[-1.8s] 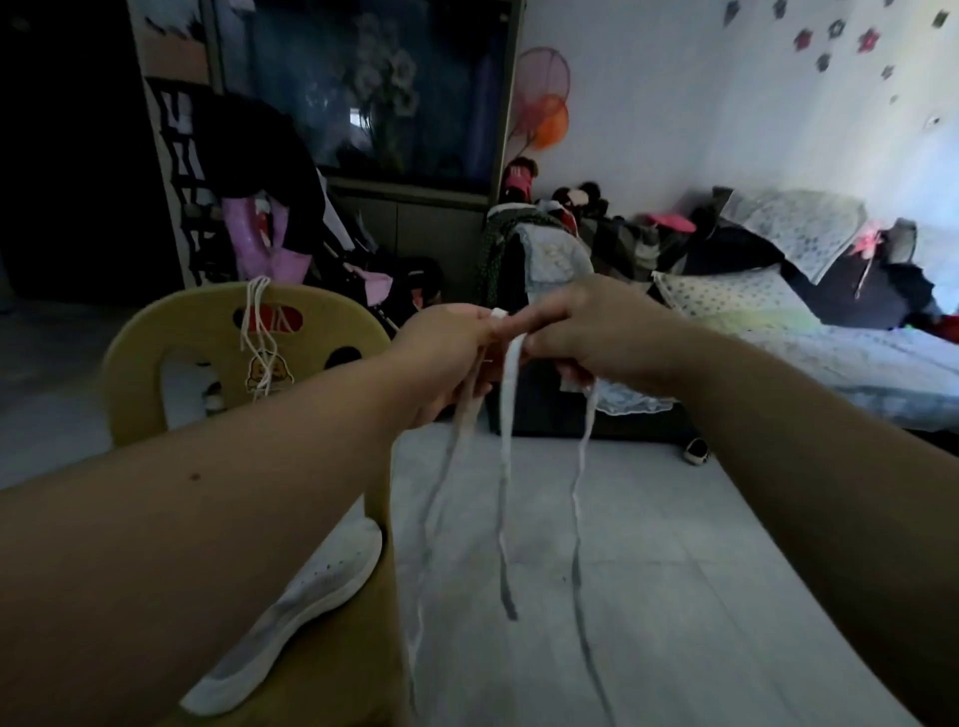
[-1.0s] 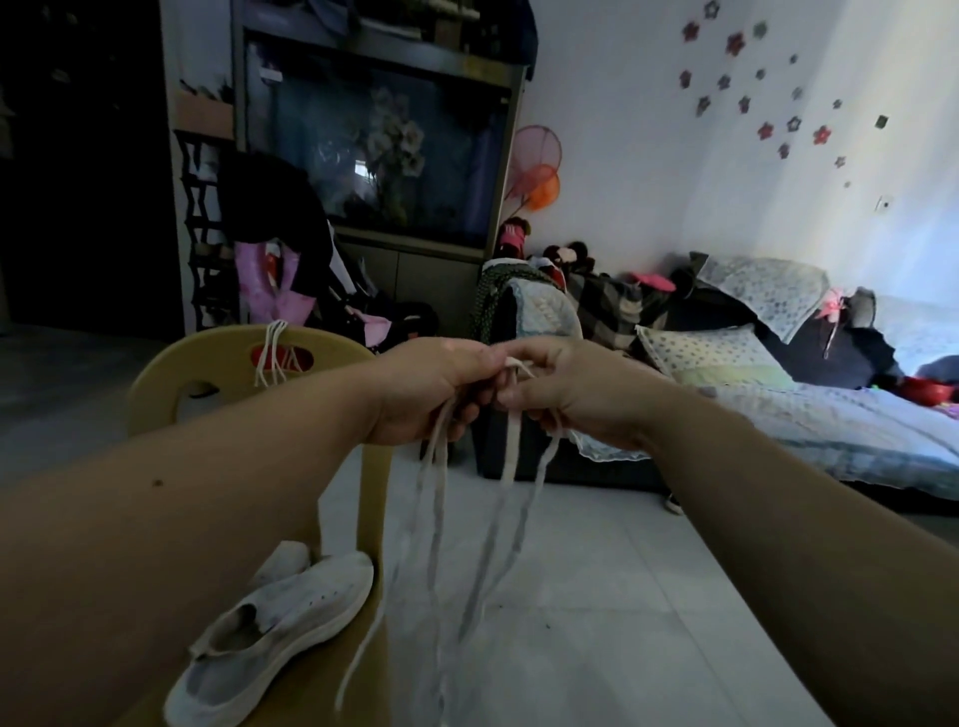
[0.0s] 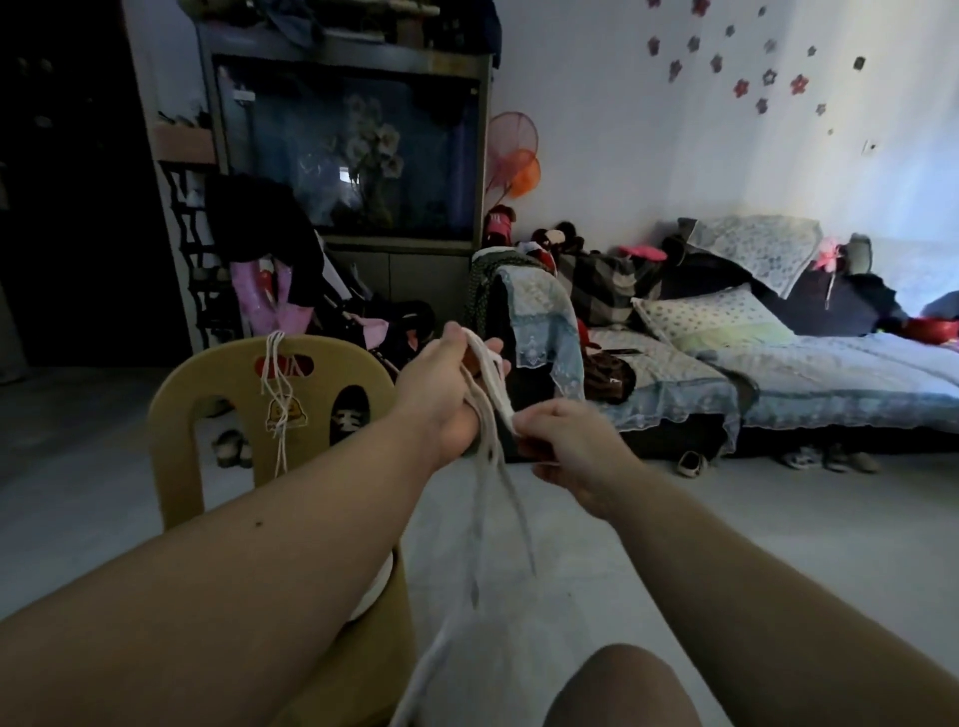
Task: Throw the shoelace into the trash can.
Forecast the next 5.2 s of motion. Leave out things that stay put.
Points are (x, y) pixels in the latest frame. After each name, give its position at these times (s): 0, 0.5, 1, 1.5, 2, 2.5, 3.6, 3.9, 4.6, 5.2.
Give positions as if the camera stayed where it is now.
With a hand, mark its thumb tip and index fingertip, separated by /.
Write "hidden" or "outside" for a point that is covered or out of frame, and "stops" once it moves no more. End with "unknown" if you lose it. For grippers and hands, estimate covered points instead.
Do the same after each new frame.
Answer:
flat white shoelaces: (487, 382) (431, 426) (455, 325) (668, 103) outside outside outside outside outside outside
left hand: (455, 327)/(486, 334) (425, 363)/(435, 375) (472, 306)/(462, 317) (655, 71)/(693, 97) outside outside outside outside outside outside
right hand: (512, 416)/(514, 422) (445, 440)/(436, 440) (473, 297)/(463, 296) (684, 65)/(673, 78) outside outside outside outside outside outside

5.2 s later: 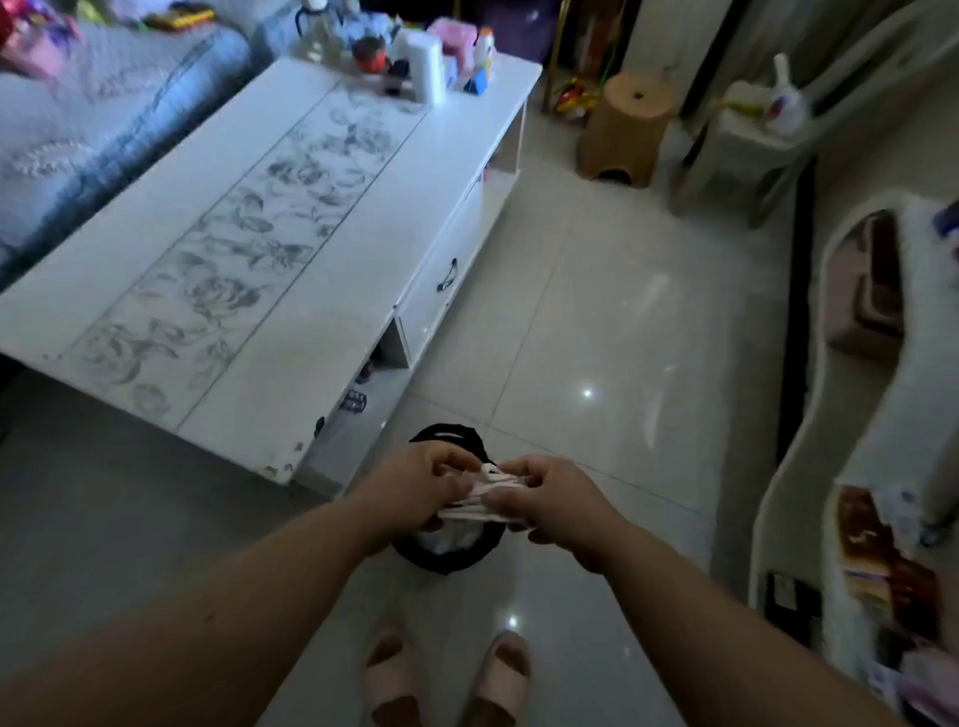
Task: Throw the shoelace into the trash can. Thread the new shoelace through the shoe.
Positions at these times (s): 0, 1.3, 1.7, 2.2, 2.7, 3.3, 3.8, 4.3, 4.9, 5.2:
flat white shoelaces: (479, 496) (432, 526) (432, 526) hidden hidden hidden hidden hidden hidden hidden
left hand: (470, 475)/(483, 465) (309, 558)/(316, 513) outside unknown
right hand: (487, 499)/(490, 480) (391, 523)/(384, 470) (36, 721)/(27, 614) unknown

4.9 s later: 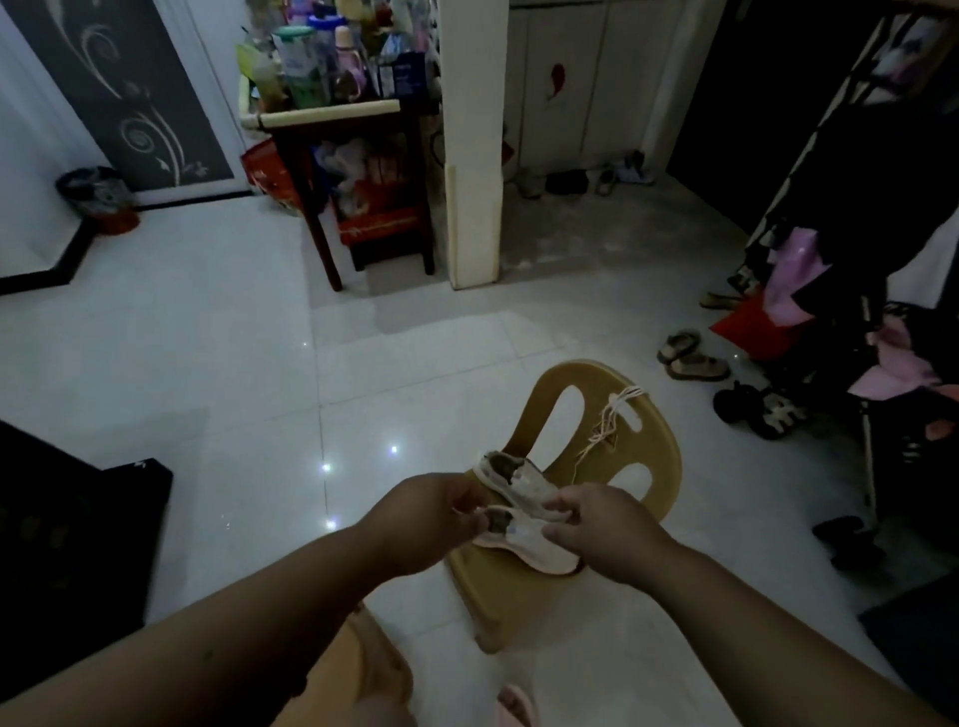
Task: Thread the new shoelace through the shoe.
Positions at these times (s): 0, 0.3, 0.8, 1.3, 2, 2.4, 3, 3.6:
white sneaker: (527, 541) (527, 541) (527, 541) (527, 541) (527, 541) (527, 541) (527, 541) (508, 535)
left hand: (485, 514)/(486, 501) (523, 435)/(526, 430) (546, 387)/(553, 389) (494, 394)/(508, 399) (511, 508)/(521, 509) (482, 533)/(491, 532) (474, 533)/(489, 526) (520, 487)/(537, 475)
right hand: (540, 520)/(537, 496) (575, 448)/(577, 436) (574, 400)/(578, 399) (523, 422)/(534, 426) (524, 505)/(526, 496) (492, 524)/(504, 513) (486, 530)/(502, 521) (514, 507)/(528, 502)

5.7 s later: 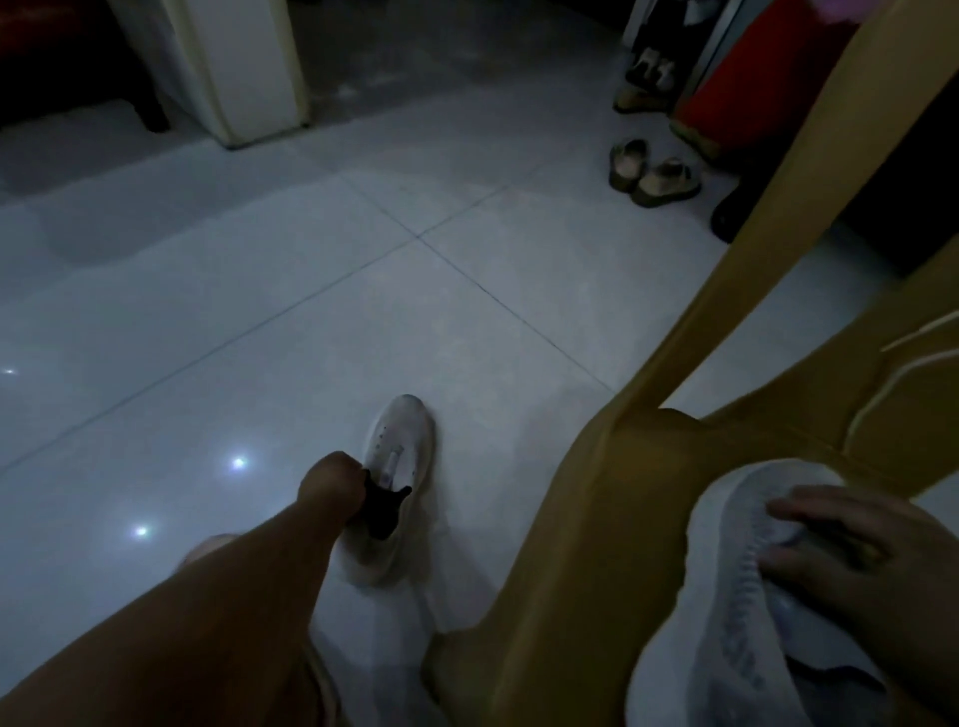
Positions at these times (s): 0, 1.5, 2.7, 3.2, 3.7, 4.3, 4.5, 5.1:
thin round white shoelaces: (907, 360) (907, 360) (907, 360) (907, 360) outside (875, 501) (848, 483) (917, 490)
white sneaker: (757, 607) (787, 696) outside outside stops
white sneaker: (390, 483) (457, 454) stops
left hand: (362, 468)/(354, 482) (790, 612)/(788, 566) (881, 671)/(915, 661) outside outside outside outside outside
right hand: (764, 554)/(742, 519) (812, 681)/(803, 549) outside/(881, 641) outside outside outside outside outside

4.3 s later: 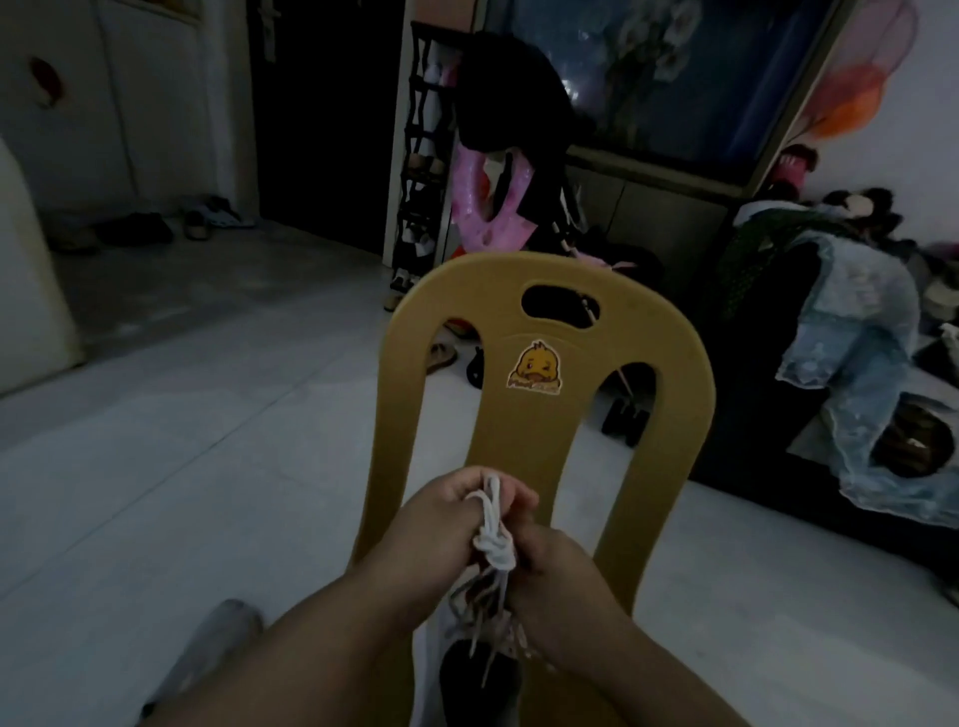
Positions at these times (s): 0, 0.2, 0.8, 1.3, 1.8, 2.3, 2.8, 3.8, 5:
thin round white shoelaces: (493, 547) (479, 542) (514, 531) (513, 548) (508, 537) (518, 517) (515, 502) (527, 500) (530, 540)
left hand: (502, 493)/(527, 502) (456, 479)/(488, 489) (495, 494)/(500, 438) (515, 525)/(518, 512) (493, 494)/(515, 506) (485, 505)/(505, 526) (427, 477)/(451, 484) (471, 498)/(494, 500) (536, 599)/(536, 541)
right hand: (482, 549)/(465, 549) (494, 548)/(480, 526) (501, 497)/(498, 486) (506, 521)/(509, 521) (512, 508)/(515, 515) (542, 490)/(525, 501) (570, 482)/(555, 491) (596, 486)/(573, 497) (538, 484)/(525, 492)

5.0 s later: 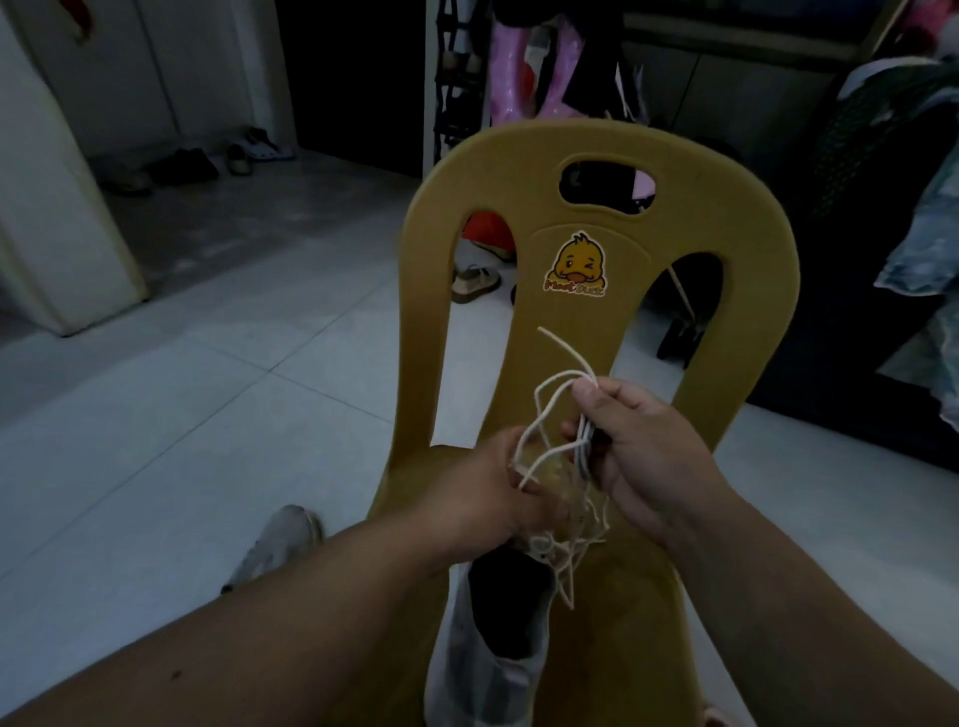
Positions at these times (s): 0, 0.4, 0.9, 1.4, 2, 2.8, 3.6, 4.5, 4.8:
thin round white shoelaces: (566, 450) (617, 462) (803, 317) (884, 228) (741, 405) (810, 255) outside (657, 385) (763, 375)
left hand: (570, 506)/(572, 448) (628, 454)/(634, 475) (600, 204)/(593, 269) (337, 93)/(379, 131) (391, 56)/(438, 92) outside/(667, 92) (953, 226)/(926, 274) (396, 195)/(418, 203) (827, 369)/(789, 293)
right hand: (574, 387)/(558, 395) (606, 377)/(605, 401) outside outside outside (924, 366)/(877, 393) outside outside outside/(950, 51)

